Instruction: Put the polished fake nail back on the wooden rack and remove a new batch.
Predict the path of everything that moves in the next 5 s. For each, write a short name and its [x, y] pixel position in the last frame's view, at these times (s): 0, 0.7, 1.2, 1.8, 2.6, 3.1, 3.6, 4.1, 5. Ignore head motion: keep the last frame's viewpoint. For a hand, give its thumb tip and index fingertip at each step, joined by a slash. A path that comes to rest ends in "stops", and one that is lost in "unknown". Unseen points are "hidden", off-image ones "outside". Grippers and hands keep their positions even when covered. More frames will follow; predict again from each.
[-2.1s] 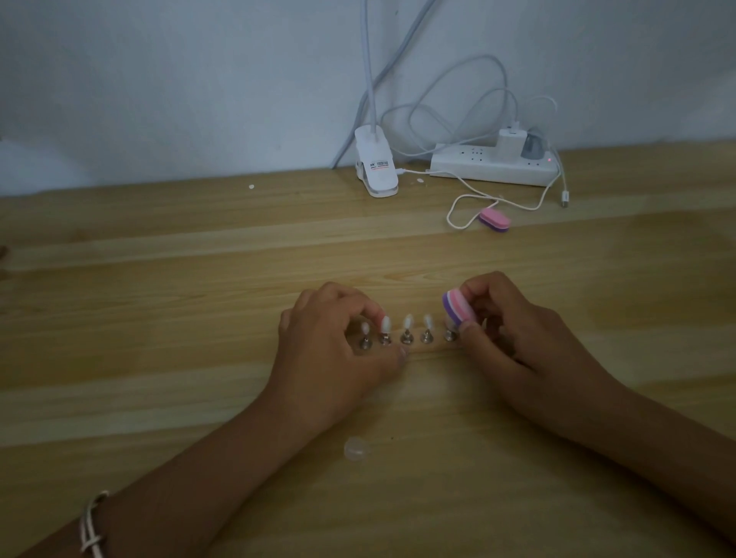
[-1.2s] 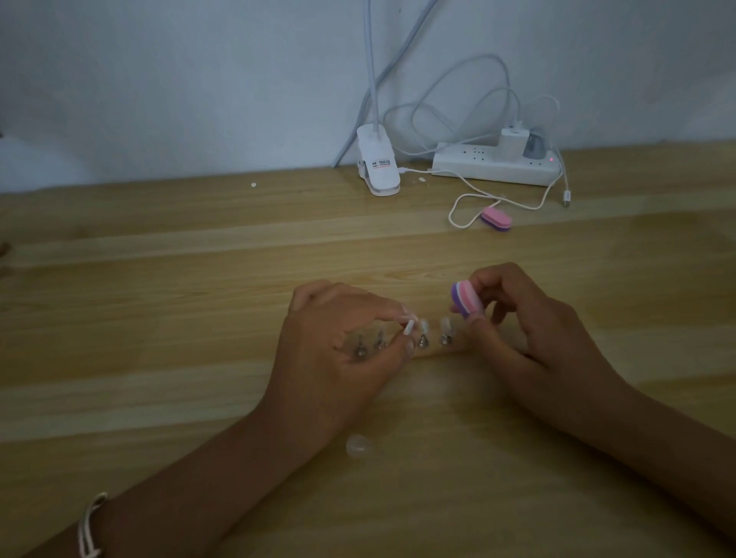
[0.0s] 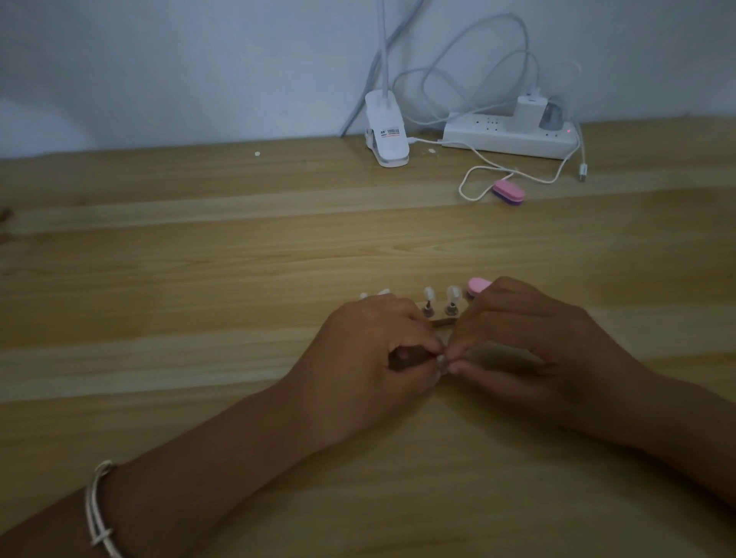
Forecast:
pink and purple nail buffer: [478, 286] [478, 286] [478, 286] [478, 286] [481, 298] [453, 330] [464, 317] [500, 284] [547, 351]
small metal nail holder: [438, 362] [438, 358] [437, 355] [436, 355] [442, 337] [445, 338] [448, 338] [442, 317] [444, 328]
translucent fake nail: [442, 360] [440, 355] [440, 352] [440, 353] [446, 335] [449, 336] [452, 337] [494, 365] [485, 370]
left hand: [443, 368]/[448, 363] [443, 366]/[444, 360] [444, 369]/[444, 358] [448, 363]/[443, 356] [444, 352]/[457, 334] [450, 334]/[448, 327] [441, 345]/[454, 341] [429, 328]/[442, 321] [432, 336]/[446, 330]
right hand: [445, 355]/[446, 356] [448, 350]/[444, 348] [447, 353]/[444, 347] [444, 361]/[447, 357] [488, 302]/[473, 272] [474, 320]/[449, 306] [485, 309]/[458, 292] [502, 300]/[488, 273] [484, 376]/[486, 369]

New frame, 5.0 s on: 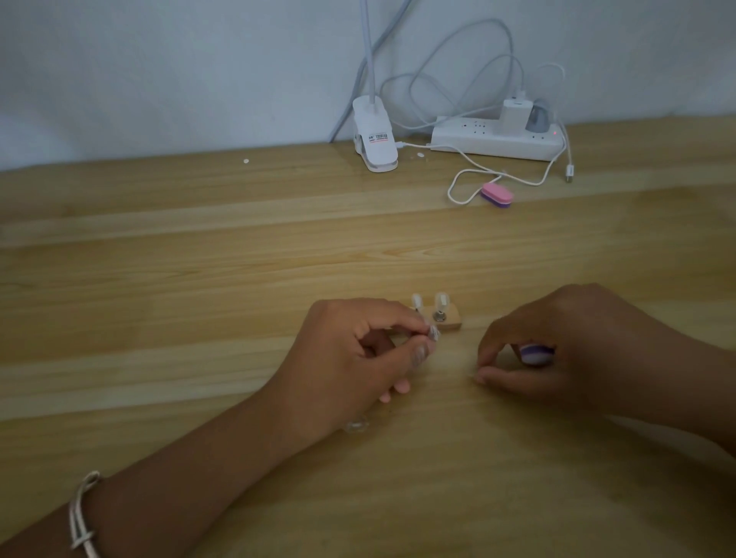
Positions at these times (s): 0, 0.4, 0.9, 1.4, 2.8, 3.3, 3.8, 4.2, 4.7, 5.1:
pink and purple nail buffer: [536, 354] [517, 340] [516, 353] [522, 344] [526, 348] [504, 294] [450, 321] [443, 327] [429, 345] [439, 326]
translucent fake nail: [475, 375] [471, 343] [447, 333] [443, 336] [437, 332] [438, 328] hidden hidden hidden hidden
left hand: [421, 342]/[435, 336] [428, 348]/[440, 340] [431, 346]/[446, 340] [433, 342]/[450, 337] [438, 343]/[456, 342] [434, 340]/[448, 336] [426, 344]/[443, 339] [429, 344]/[441, 337] [428, 344]/[441, 337] [422, 345]/[442, 337]
right hand: [474, 381]/[476, 374] [466, 356]/[473, 350] [458, 333]/[458, 337] [456, 341]/[444, 329] [457, 335]/[441, 337] [488, 310]/[465, 281] [454, 324]/[441, 297] [451, 329]/[438, 307] [444, 340]/[425, 320] [456, 320]/[436, 296]

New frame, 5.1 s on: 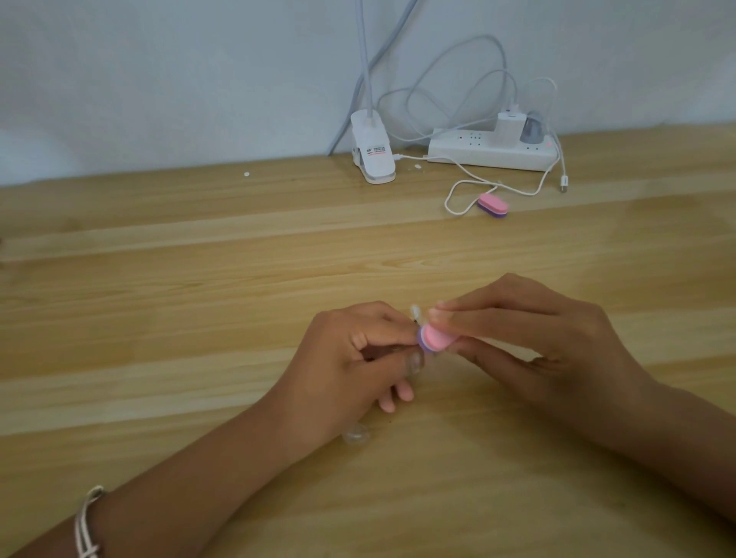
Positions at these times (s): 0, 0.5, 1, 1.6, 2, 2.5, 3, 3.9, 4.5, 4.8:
pink and purple nail buffer: [437, 337] [512, 317] [470, 365] [519, 339] [514, 340] [502, 339] [505, 368] [516, 357] stops
small metal nail holder: hidden [423, 344] [426, 347] [433, 347] [437, 364] [432, 363] [426, 342] [434, 361] [436, 365] [435, 368]
translucent fake nail: hidden [425, 343] [429, 346] [435, 345] [440, 361] [434, 359] [429, 340] [436, 339] [434, 346] [433, 347]
left hand: [421, 356]/[441, 347] [419, 355]/[430, 352] [425, 360]/[438, 350] [428, 352]/[447, 348] [422, 364]/[443, 366] [425, 360]/[445, 365] [424, 353]/[443, 349] [445, 382]/[449, 321] [452, 379]/[444, 339] [448, 379]/[444, 339]
right hand: [453, 331]/[434, 308] [481, 328]/[467, 321] [465, 322]/[449, 336] [442, 347]/[438, 345] [441, 356]/[444, 364] [433, 351]/[436, 358] [438, 345]/[438, 342] [445, 345]/[441, 347] [431, 355]/[444, 354] [439, 355]/[455, 366]

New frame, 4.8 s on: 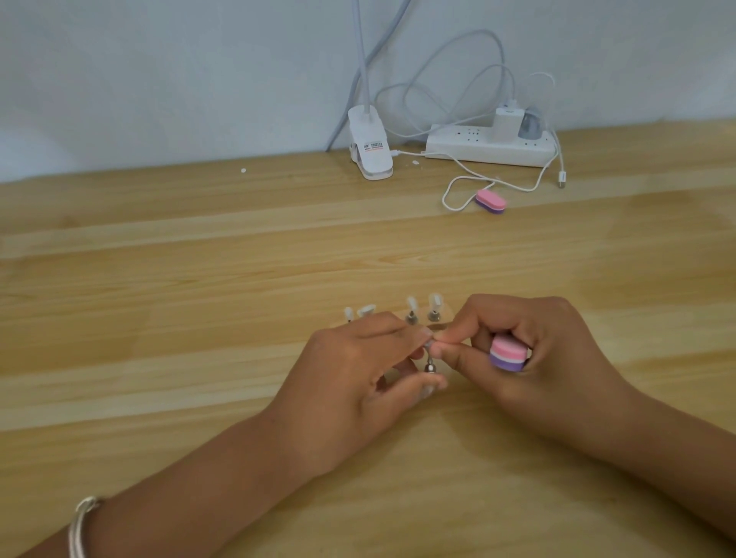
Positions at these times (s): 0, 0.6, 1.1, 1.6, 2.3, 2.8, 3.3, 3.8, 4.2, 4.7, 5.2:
pink and purple nail buffer: [508, 353] [518, 367] [472, 302] [431, 328] [441, 319] [430, 339] [452, 308] [485, 293] [486, 323] [501, 307] [450, 283]
small metal nail holder: [430, 364] [433, 327] [426, 330] hidden hidden hidden [422, 332] [416, 317] [425, 325] [416, 318] [387, 302]
translucent fake nail: [429, 343] [437, 319] [429, 325] hidden hidden hidden [427, 327] [418, 310] [429, 320] [431, 305] [390, 290]
left hand: [444, 374]/[440, 334] [437, 345]/[447, 329] [422, 340]/[437, 335] [426, 331]/[444, 332] [426, 334]/[446, 338] [427, 332]/[445, 351] [421, 335]/[440, 350] [420, 322]/[438, 325] [432, 337]/[447, 324] [435, 345]/[417, 305] [448, 383]/[408, 403]
right hand: [434, 351]/[451, 361] [447, 325]/[462, 336] [472, 319]/[452, 301] [448, 326]/[430, 297] [457, 314]/[443, 287] [453, 325]/[434, 305] [471, 298]/[453, 280] [492, 304]/[468, 283] [430, 340]/[425, 312] [425, 324]/[425, 298] [393, 310]/[390, 292]

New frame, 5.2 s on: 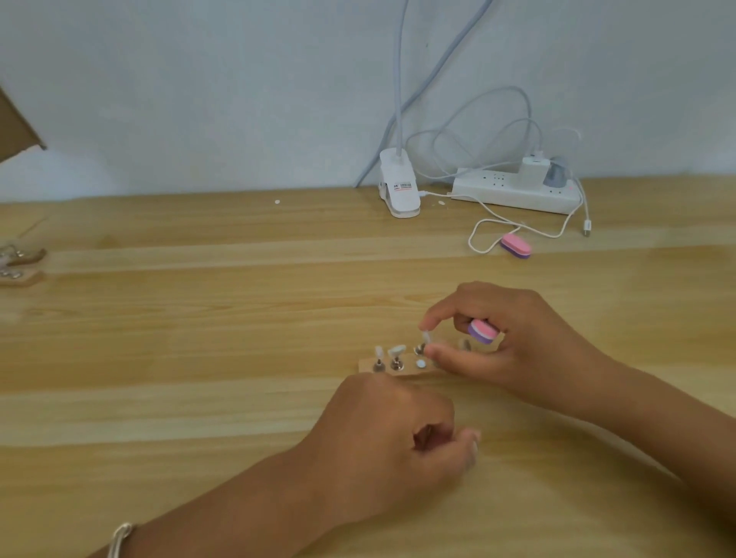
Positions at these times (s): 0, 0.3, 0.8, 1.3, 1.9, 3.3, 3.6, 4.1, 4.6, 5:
pink and purple nail buffer: [483, 330] [477, 342] [501, 338] [508, 352] [538, 347] [468, 376] [469, 379] [468, 377] [471, 371] [449, 395]
metal holder with fake nail: [444, 349] [444, 349] [442, 354] [442, 360] [453, 369] stops
left hand: [481, 434]/[437, 450] [466, 414]/[432, 439] [458, 393]/[463, 375] [452, 392]/[460, 373] [452, 374]/[474, 370] [449, 375]/[466, 372] [446, 374]/[463, 374] [449, 370]/[465, 373] [459, 377]/[477, 401] [457, 378]/[455, 414]
right hand: [425, 353]/[422, 335] [422, 365]/[421, 346] [448, 364]/[444, 346] [447, 371]/[444, 351] [475, 385]/[450, 339] [488, 364]/[465, 342] [489, 366]/[466, 346] [488, 363]/[469, 345] [486, 356]/[477, 330] [474, 378]/[448, 359]

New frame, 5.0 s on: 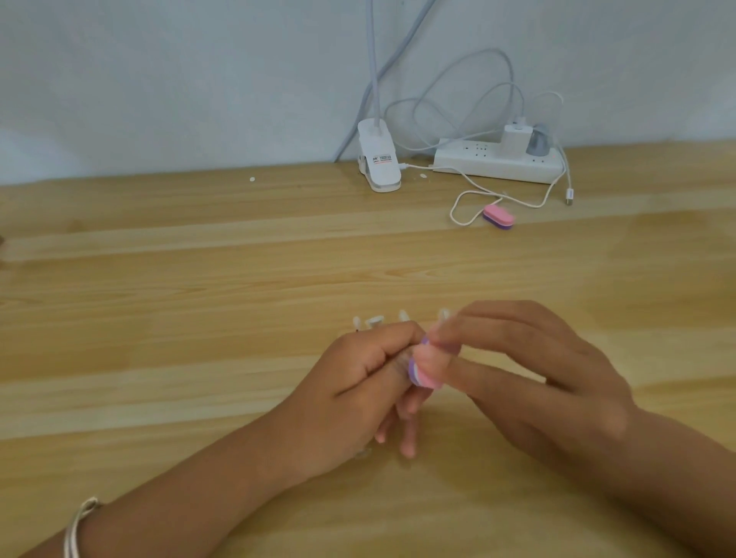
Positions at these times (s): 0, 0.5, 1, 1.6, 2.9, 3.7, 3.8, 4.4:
pink and purple nail buffer: [425, 366] [455, 326] [426, 371] [428, 381] [436, 376] [440, 355] [453, 333] [450, 347]
metal holder with fake nail: [427, 336] [427, 338] hidden hidden hidden hidden [440, 356] [435, 354]
left hand: [433, 348]/[432, 385] [419, 337]/[420, 381] [424, 342]/[420, 386] [425, 345]/[424, 387] [428, 367]/[450, 371] [434, 368]/[453, 356] [433, 368]/[446, 356] [431, 363]/[447, 354]
right hand: [451, 348]/[424, 329] [488, 308]/[457, 291] [451, 358]/[424, 339] [451, 354]/[418, 338] [468, 346]/[427, 340] [473, 334]/[435, 322] [484, 318]/[447, 304] [479, 327]/[435, 316]

